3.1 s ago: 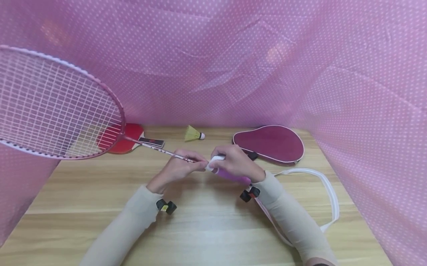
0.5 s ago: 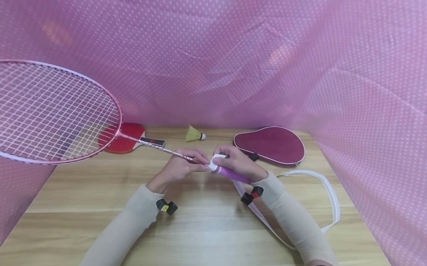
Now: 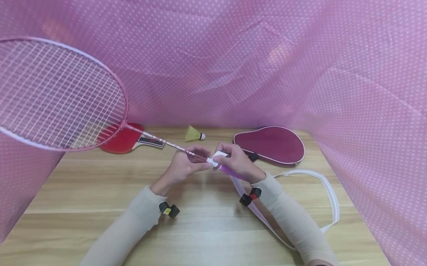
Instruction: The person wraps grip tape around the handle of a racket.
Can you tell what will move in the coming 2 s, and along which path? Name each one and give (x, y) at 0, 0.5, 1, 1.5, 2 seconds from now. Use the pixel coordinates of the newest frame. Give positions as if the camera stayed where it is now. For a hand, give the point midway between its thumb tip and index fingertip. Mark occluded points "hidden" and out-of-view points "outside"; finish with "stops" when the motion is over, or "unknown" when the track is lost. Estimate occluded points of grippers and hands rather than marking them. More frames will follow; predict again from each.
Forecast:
white grip tape: hidden (257, 218) (251, 215) (247, 215) (243, 220)

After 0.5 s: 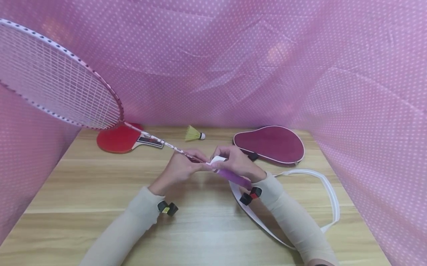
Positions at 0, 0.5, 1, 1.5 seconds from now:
white grip tape: (252, 214) (246, 210) (242, 211) (238, 216)

